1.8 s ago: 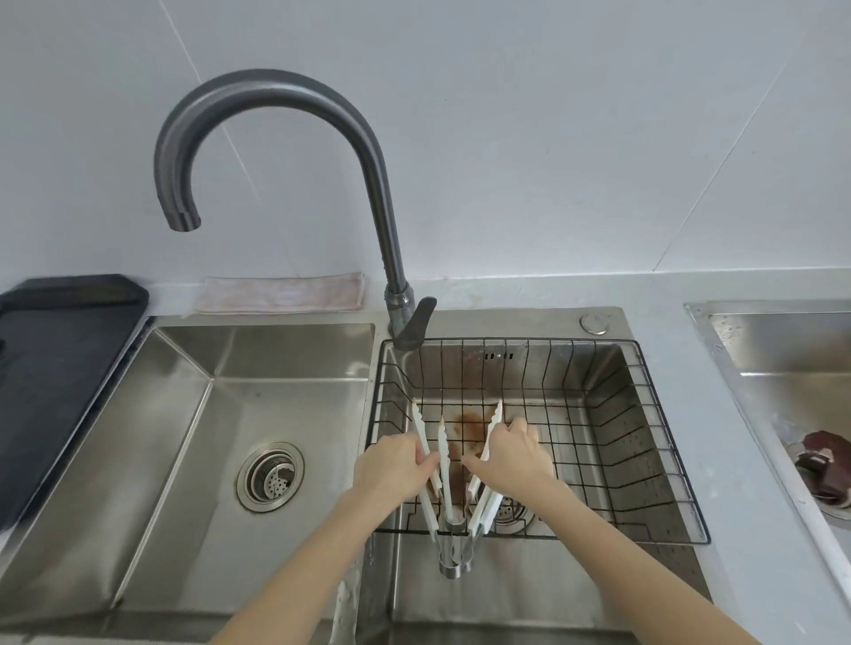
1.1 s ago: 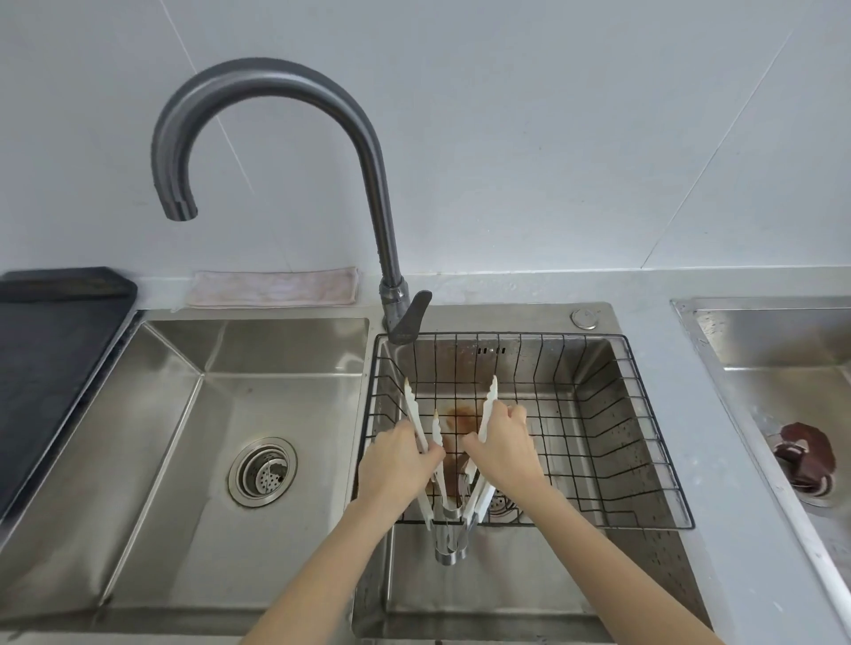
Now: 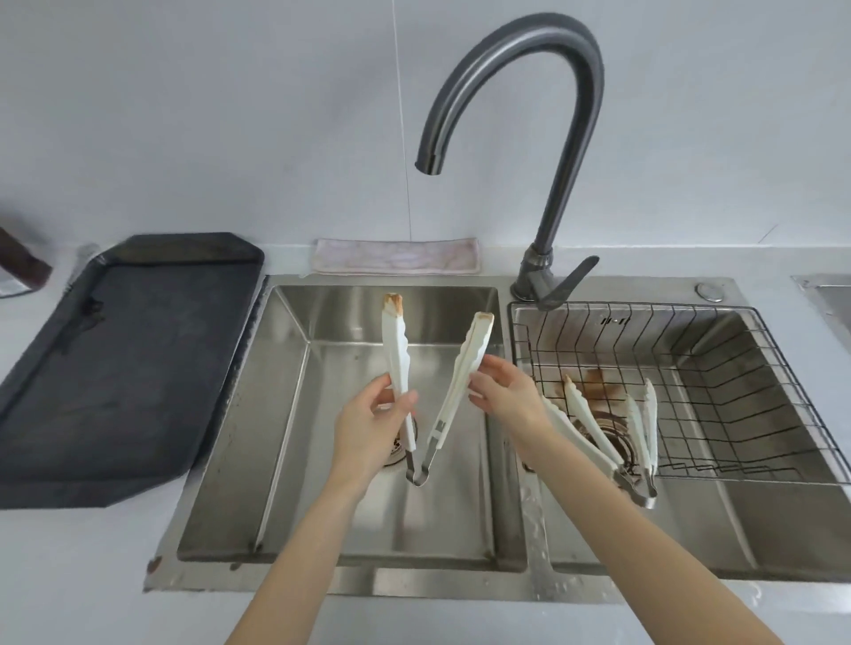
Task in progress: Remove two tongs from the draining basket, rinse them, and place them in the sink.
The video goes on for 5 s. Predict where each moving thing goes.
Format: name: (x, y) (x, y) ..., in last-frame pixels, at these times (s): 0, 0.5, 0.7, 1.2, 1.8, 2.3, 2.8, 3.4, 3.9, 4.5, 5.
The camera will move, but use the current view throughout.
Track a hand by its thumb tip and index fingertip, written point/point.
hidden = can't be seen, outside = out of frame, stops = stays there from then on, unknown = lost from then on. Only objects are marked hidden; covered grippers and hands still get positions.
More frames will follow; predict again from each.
white tongs with metal hinge: (428, 386) (402, 349) (402, 346) (405, 356) (397, 361) (378, 351) (394, 359) (396, 354) (437, 349) (463, 350) (450, 360)
left hand: (415, 391)/(416, 379) (389, 350)/(394, 334) (391, 348)/(393, 331) (394, 356)/(391, 336) (385, 363)/(386, 344) (370, 344)/(367, 326) (370, 361)/(380, 362) (374, 358)/(383, 350) (424, 359)/(441, 361) (436, 342)/(441, 341) (446, 305)/(449, 308)
right hand: (471, 376)/(472, 358) (559, 274)/(594, 270) (573, 268)/(590, 266) (573, 280)/(585, 281) (526, 313)/(542, 312) (422, 311)/(402, 316) (428, 271)/(422, 291) (425, 252)/(423, 270) (441, 316)/(436, 317) (489, 314)/(475, 328) (470, 354)/(451, 372)

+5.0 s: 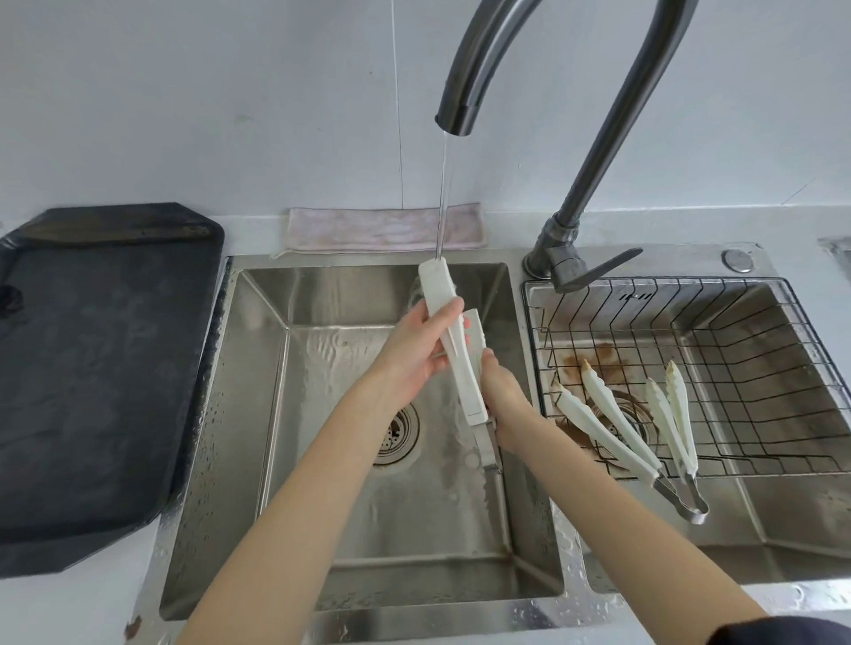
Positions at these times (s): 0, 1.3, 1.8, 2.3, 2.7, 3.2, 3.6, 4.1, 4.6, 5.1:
white tongs with metal hinge: (465, 359) (419, 342) (397, 349) (412, 405) (422, 447) (421, 455) stops
left hand: (463, 299)/(465, 301) (381, 243)/(389, 233) (296, 270)/(316, 265) (377, 375)/(361, 349) (388, 412)/(386, 395) (390, 425)/(390, 409) (398, 409)/(390, 386) (488, 405)/(478, 361) (613, 432)/(593, 406) (640, 436)/(603, 444)
right hand: (486, 349)/(462, 366) (436, 319)/(430, 308) (431, 268)/(422, 276) (442, 343)/(435, 347) (448, 399)/(444, 394) (445, 414)/(458, 402) (453, 395)/(458, 377) (532, 390)/(530, 354) (669, 421)/(653, 390) (658, 432)/(665, 414)

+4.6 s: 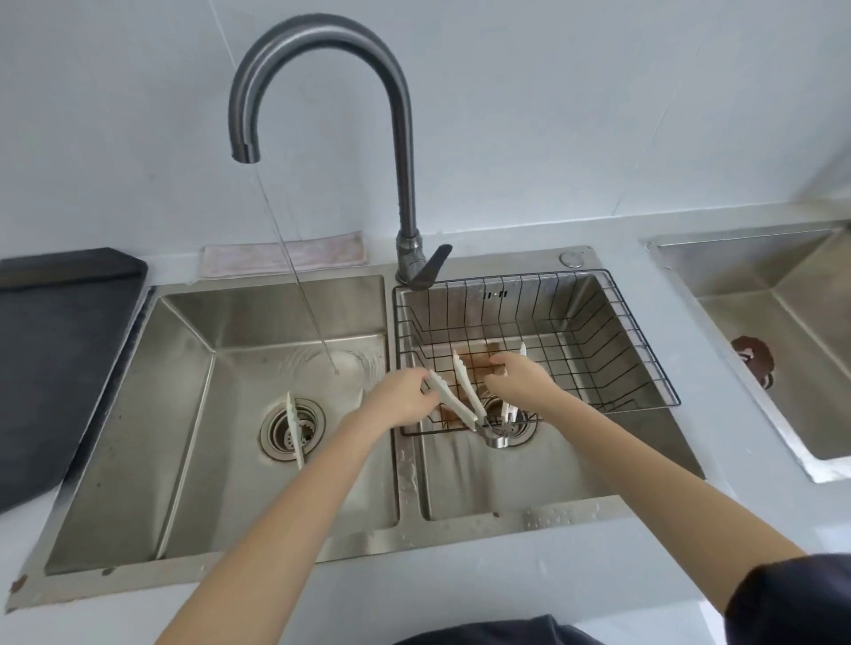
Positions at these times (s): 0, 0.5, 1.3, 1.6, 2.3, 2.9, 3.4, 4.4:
white tongs with metal hinge: (476, 402) (482, 400) (469, 366) (417, 357) (285, 352) (270, 356) (278, 350) (301, 326)
left hand: (436, 386)/(433, 373) (471, 394)/(453, 408) (452, 369)/(447, 359) (398, 362)/(384, 337) (253, 343)/(244, 341) (231, 344)/(235, 346) (248, 351)/(261, 359) (273, 333)/(287, 336)
right hand: (485, 375)/(485, 357) (495, 393)/(509, 382) (490, 358)/(512, 318) (444, 345)/(469, 313) (323, 317)/(315, 324) (309, 295)/(296, 311) (299, 269)/(289, 279) (309, 264)/(290, 276)

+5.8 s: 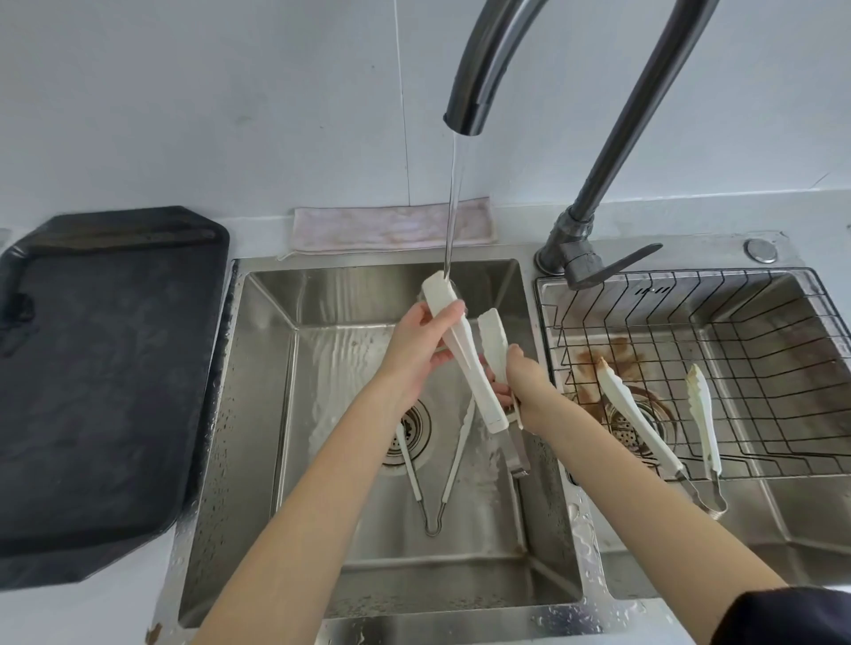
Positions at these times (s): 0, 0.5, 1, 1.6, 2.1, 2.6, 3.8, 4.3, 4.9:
white tongs with metal hinge: (481, 366) (487, 357) (462, 350) (416, 339) (418, 424) (434, 481) (431, 470) stops
left hand: (461, 304)/(459, 304) (462, 259)/(464, 270) (418, 273)/(425, 256) (355, 295)/(366, 297) (392, 421)/(374, 375) (401, 473)/(385, 434) (402, 434)/(395, 408) (480, 401)/(471, 354) (655, 410)/(637, 368)
right hand: (511, 345)/(479, 367) (506, 349)/(484, 366) (493, 326)/(466, 337) (436, 294)/(432, 296) (445, 403)/(438, 408) (463, 457)/(457, 450) (462, 424)/(472, 398) (543, 387)/(547, 337) (710, 418)/(702, 371)

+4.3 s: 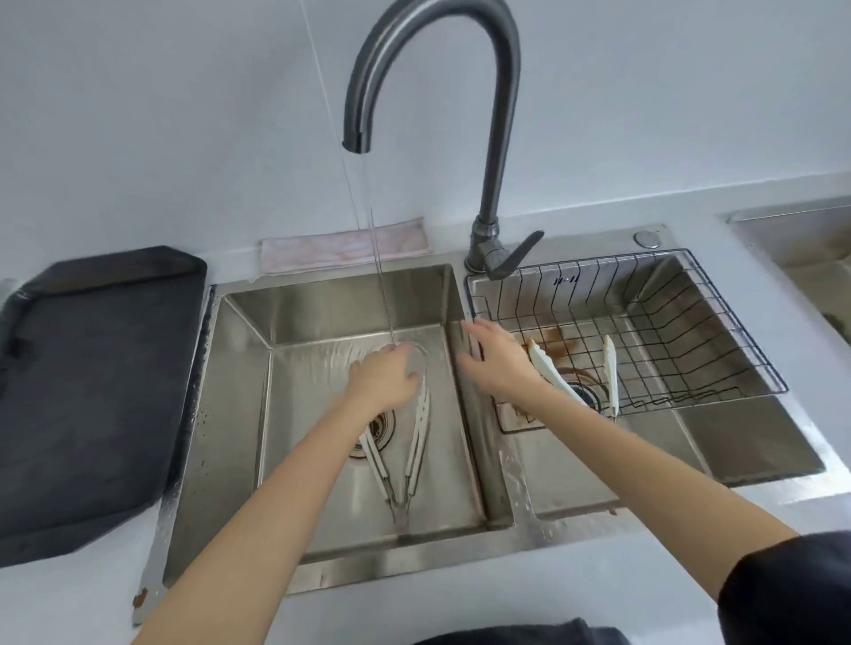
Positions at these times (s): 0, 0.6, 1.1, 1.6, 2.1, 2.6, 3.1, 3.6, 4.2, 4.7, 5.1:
white tongs with metal hinge: (588, 379) (586, 386) (574, 392) (570, 375) (478, 380) (370, 374) (354, 355) (368, 361) (393, 357) (433, 334) (430, 328)
left hand: (418, 371)/(411, 338) (558, 363)/(546, 334) (570, 369)/(552, 367) (561, 347)/(533, 325) (459, 346)/(445, 336) (347, 349)/(333, 342) (318, 329)/(313, 326) (324, 350)/(339, 354) (360, 343)/(377, 345) (406, 328)/(420, 326) (398, 315)/(406, 307)
right hand: (464, 351)/(467, 314) (607, 368)/(603, 334) (600, 357)/(611, 351) (595, 336)/(592, 327) (514, 327)/(495, 331) (401, 332)/(385, 328) (380, 296)/(366, 303) (380, 272)/(368, 282) (376, 287)/(382, 270) (416, 266)/(420, 263) (436, 264)/(433, 262)

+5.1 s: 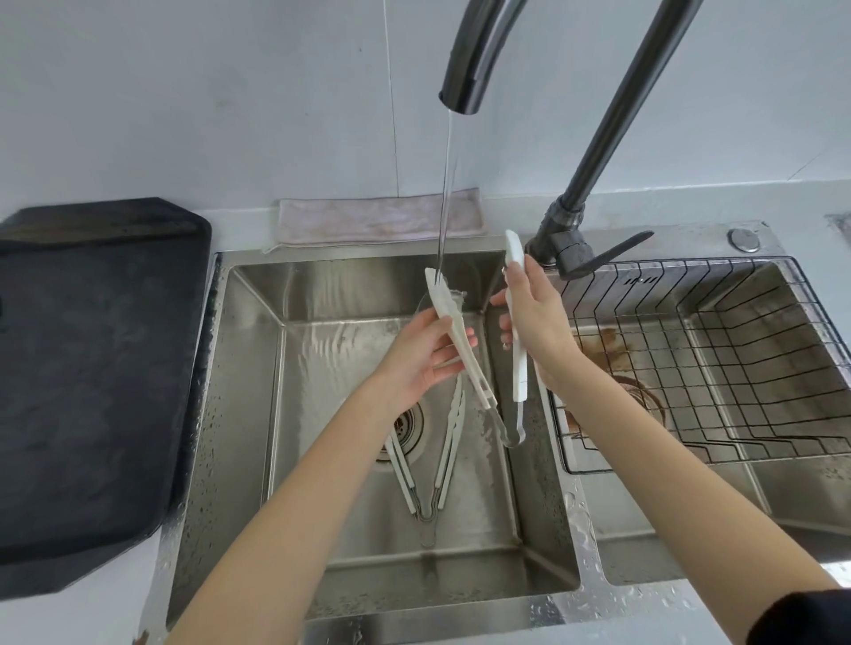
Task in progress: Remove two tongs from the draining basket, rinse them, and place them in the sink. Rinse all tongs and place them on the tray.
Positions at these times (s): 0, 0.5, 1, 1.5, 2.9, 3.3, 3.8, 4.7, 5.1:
white tongs with metal hinge: (425, 450) (425, 450) (425, 450) (425, 450) (425, 450) (425, 450) (425, 450) (425, 450) (411, 395)
white tongs with metal hinge: (424, 463) (424, 463) (424, 463) (424, 463) (424, 463) (424, 463) (424, 463) (424, 463) (413, 412)
white tongs with metal hinge: (489, 336) (480, 359) (477, 348) (472, 345) (426, 465) (427, 479) (419, 476) (415, 476) (416, 430)
left hand: (453, 318)/(462, 308) (459, 292)/(454, 285) (444, 259)/(453, 238) (412, 253)/(433, 265) (390, 459)/(381, 424) (389, 466)/(373, 437) (386, 459)/(380, 421) (405, 444)/(374, 423) (395, 410)/(394, 407)
right hand: (511, 262)/(502, 254) (502, 313)/(475, 333) (495, 310)/(473, 328) (496, 282)/(469, 293) (458, 424)/(454, 418) (466, 435)/(471, 426) (457, 434)/(471, 423) (434, 444)/(469, 421) (421, 390)/(433, 375)

